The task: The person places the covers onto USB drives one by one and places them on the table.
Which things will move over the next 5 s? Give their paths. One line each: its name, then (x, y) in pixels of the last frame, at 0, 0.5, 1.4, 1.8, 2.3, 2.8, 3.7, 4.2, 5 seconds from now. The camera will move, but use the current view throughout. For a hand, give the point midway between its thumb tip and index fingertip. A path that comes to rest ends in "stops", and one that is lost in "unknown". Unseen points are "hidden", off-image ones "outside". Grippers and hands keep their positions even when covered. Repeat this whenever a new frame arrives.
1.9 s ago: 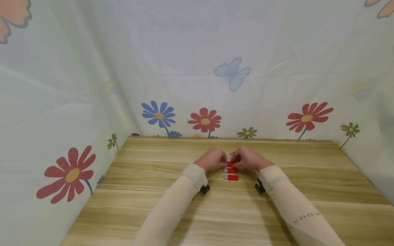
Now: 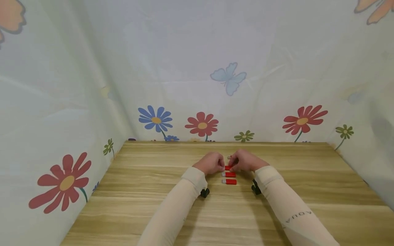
left hand: (226, 167) (226, 167) (225, 167) (215, 156) (206, 155) (209, 156) (206, 157) stops
right hand: (232, 167) (232, 167) (233, 166) (234, 158) (236, 154) (235, 157) (238, 159) (238, 158) (234, 163)

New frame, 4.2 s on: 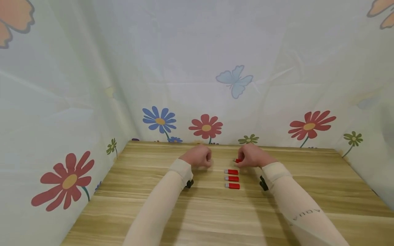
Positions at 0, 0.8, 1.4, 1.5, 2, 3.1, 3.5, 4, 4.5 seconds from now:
red USB drive: (238, 161) (235, 165) (231, 167) (230, 167) (230, 169) (227, 170) stops
clear plastic USB cover: hidden hidden hidden (206, 166) (211, 167) (216, 170) stops
left hand: (210, 161) (208, 161) (208, 164) (209, 165) (213, 167) (217, 170) stops
right hand: (241, 162) (237, 167) (234, 169) (234, 169) (233, 170) (229, 172) stops

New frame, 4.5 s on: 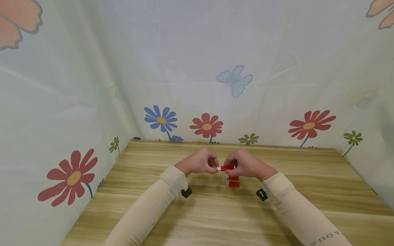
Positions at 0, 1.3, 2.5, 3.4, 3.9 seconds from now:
red USB drive: (225, 168) (230, 160) (232, 162) stops
clear plastic USB cover: (219, 168) (223, 160) (226, 162) stops
left hand: (220, 169) (226, 161) (228, 162) stops
right hand: (227, 170) (231, 162) (234, 163) stops

